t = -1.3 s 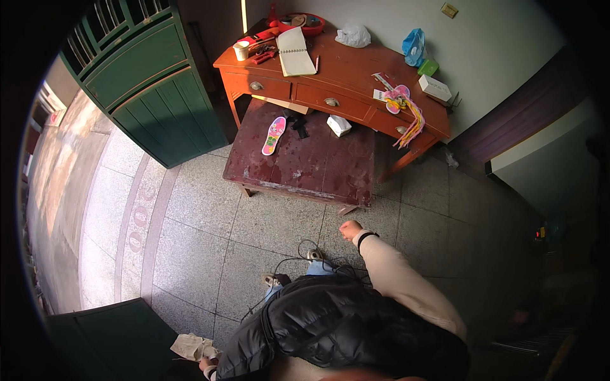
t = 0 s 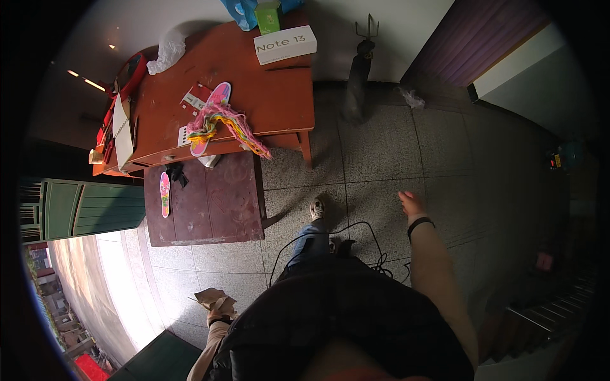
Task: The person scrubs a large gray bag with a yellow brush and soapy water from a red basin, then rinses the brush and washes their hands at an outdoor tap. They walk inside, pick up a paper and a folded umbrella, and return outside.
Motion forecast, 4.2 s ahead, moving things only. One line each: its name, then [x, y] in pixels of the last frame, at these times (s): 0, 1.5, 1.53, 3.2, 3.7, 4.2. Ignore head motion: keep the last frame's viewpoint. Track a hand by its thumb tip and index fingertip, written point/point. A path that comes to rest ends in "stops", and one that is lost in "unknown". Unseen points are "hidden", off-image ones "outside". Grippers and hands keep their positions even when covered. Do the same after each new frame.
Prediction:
crumpled beige paper: [215, 302] [408, 319] [410, 318] [345, 363] [245, 380] [201, 362]
folded umbrella in gray sleeve with metal prongs: [359, 74] [359, 61] [359, 63] [197, 312] [153, 282] [117, 283]
left hand: [221, 305]/[223, 306] [422, 323]/[427, 322] [427, 322]/[432, 320] [350, 362]/[352, 362] outside/[255, 380] [203, 365]/[207, 364]
right hand: [399, 192]/[405, 192] [372, 80]/[372, 74] [373, 83]/[372, 76] [186, 286]/[184, 282] [149, 258]/[146, 250] [113, 261]/[111, 253]

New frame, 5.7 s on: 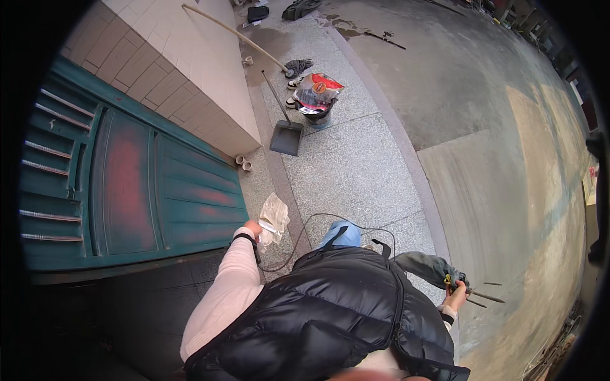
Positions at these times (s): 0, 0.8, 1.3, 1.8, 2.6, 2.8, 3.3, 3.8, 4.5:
crumpled beige paper: [273, 218] [324, 114] [328, 103] [339, 86] [305, 50] [293, 45] [304, 22] [236, 9] outside
folded umbrella in gray sleeve with metal prongs: [436, 271] [476, 125] [434, 49] [384, 7] outside outside outside outside outside
left hand: [259, 229]/[257, 231] [314, 121]/[313, 123] [325, 104]/[324, 109] [343, 88]/[342, 93] [312, 49]/[313, 51] [301, 40]/[300, 45] [309, 15]/[311, 19] [247, 8]/[239, 8] outside
right hand: [458, 282]/[463, 284] [498, 130]/[498, 131] [447, 43]/[449, 45] outside outside outside outside outside outside

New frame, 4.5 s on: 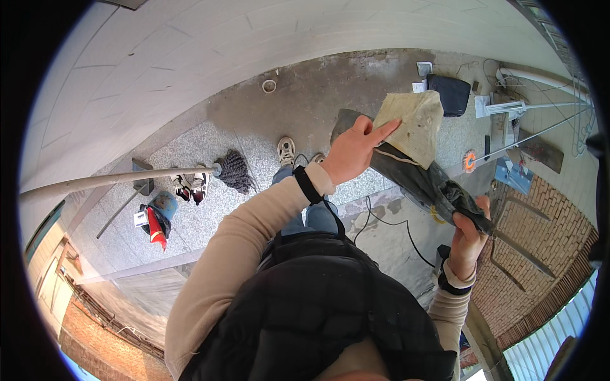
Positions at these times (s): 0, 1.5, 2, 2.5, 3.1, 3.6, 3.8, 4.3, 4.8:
crumpled beige paper: [410, 127] [285, 273] [372, 300] [369, 289] [359, 270] [340, 325] [340, 329] [345, 321] [348, 337]
folded umbrella in gray sleeve with metal prongs: [429, 189] [381, 80] [354, 134] [207, 273] [216, 335] [239, 349] [255, 355] [278, 372] [286, 373]
left hand: [358, 141]/[380, 115] [302, 283]/[290, 280] [387, 296]/[379, 298] [377, 287]/[375, 286] [362, 268]/[363, 263] [341, 323]/[344, 322] [338, 329]/[342, 326] [347, 323]/[347, 320] [347, 340]/[347, 337]
right hand: [462, 218]/[472, 205] [406, 65]/[402, 64] [365, 110]/[357, 93] [184, 283]/[178, 275] [204, 347]/[198, 345] [235, 358]/[231, 357] [249, 364]/[248, 363] [272, 380]/[270, 379] [281, 379]/[280, 378]

